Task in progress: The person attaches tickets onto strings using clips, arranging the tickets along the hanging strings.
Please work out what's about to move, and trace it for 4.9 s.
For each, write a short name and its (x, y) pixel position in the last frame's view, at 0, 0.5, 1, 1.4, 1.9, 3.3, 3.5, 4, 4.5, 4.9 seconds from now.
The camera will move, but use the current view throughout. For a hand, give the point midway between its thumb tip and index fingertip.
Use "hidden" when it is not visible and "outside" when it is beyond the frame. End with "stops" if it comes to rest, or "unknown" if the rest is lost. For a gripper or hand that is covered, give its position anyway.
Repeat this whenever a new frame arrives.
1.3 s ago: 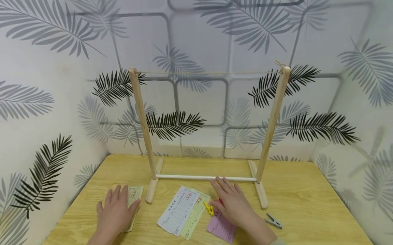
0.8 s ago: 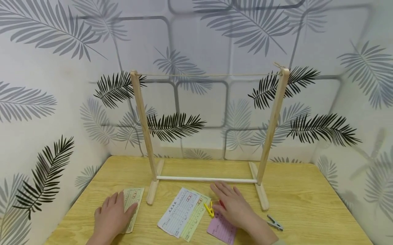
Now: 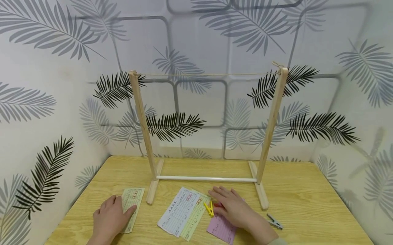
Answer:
yellow clip: (209, 208) (209, 208) (209, 208) (209, 208) (209, 208) (209, 210) (208, 210) (208, 211) (207, 207) (207, 198)

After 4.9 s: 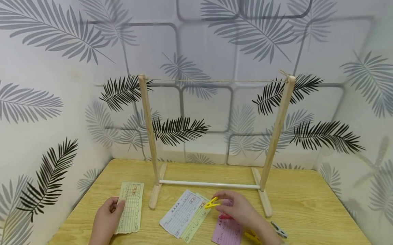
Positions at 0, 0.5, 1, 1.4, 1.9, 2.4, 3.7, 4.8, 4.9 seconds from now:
pale yellow ticket: (130, 208) (129, 207) (130, 198) (133, 188) (146, 178) (157, 164) (168, 138) (170, 123) (170, 122)
yellow clip: (211, 203) (214, 197) (213, 187) (210, 176) (206, 156) (200, 135) (187, 89) (174, 73) (174, 72)
left hand: (131, 194) (130, 192) (128, 185) (131, 175) (143, 165) (154, 154) (162, 130) (163, 117) (164, 116)
right hand: (213, 195) (214, 186) (213, 179) (210, 170) (208, 151) (202, 131) (188, 86) (176, 71) (176, 70)

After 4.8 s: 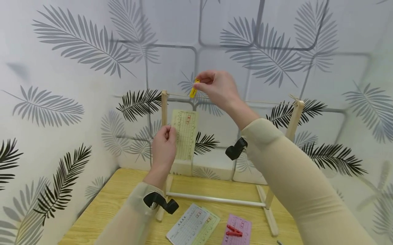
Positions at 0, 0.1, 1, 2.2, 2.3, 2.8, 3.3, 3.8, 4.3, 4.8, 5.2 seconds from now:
pale yellow ticket: (184, 135) (184, 134) (185, 130) (185, 128) (186, 128) (186, 128) (185, 127) (185, 123) stops
yellow clip: (194, 89) (194, 88) (188, 92) (185, 98) stops
left hand: (179, 129) (179, 128) (179, 125) (179, 122) (179, 122) (179, 122) (176, 124) (172, 129) (169, 133) (167, 144) (170, 154)
right hand: (196, 88) (195, 87) (188, 89) (185, 94) (185, 94) (185, 94) (187, 93) (197, 96) (206, 108) (217, 137) (226, 157)

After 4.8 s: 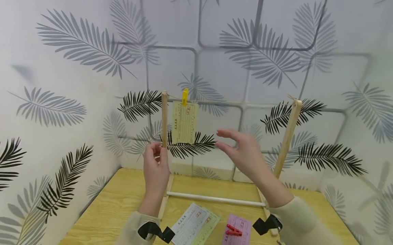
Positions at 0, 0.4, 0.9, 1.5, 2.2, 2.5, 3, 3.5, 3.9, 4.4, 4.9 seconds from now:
left hand: (167, 144) (169, 154) (176, 165) (184, 183) (190, 198) (191, 202) (192, 208) (192, 212) (191, 211) (190, 209) (190, 206)
right hand: (215, 137) (225, 156) (232, 176) (235, 196) (233, 209) (232, 212) (230, 214) (230, 215) (230, 217) (230, 219) (229, 220)

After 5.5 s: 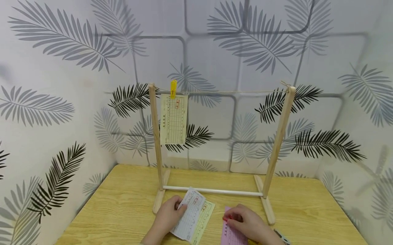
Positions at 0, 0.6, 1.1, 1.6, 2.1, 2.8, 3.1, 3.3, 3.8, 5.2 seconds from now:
white ticket: (187, 214) (187, 214) (186, 214) (187, 214) (187, 214) (187, 214) (186, 212) (187, 213) (187, 213) (187, 206)
red clip: (228, 219) (228, 221) (228, 222) (226, 223) (226, 222) (225, 218) (226, 216) (226, 214) (227, 210) (228, 196)
left hand: (188, 198) (187, 199) (187, 199) (187, 199) (187, 199) (187, 198) (186, 198) (186, 198) (186, 198) (185, 190)
right hand: (224, 212) (229, 205) (228, 210) (231, 214) (227, 211) (228, 210) (229, 209) (229, 207) (229, 203) (231, 190)

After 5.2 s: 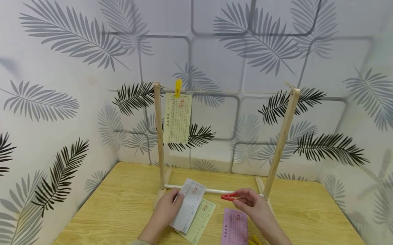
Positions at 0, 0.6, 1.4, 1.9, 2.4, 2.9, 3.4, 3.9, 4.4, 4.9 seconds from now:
white ticket: (188, 206) (194, 195) (200, 177) (201, 162) (205, 149) (206, 136) (207, 129) (206, 126) stops
red clip: (229, 197) (230, 179) (232, 141) (231, 123) (231, 101) (224, 84) (216, 81) (212, 84) (212, 88) (211, 92)
left hand: (186, 189) (190, 182) (197, 165) (198, 153) (201, 141) (203, 129) (204, 124) (203, 122) stops
right hand: (233, 191) (232, 174) (232, 137) (230, 119) (230, 99) (224, 83) (215, 80) (212, 82) (210, 86) (209, 89)

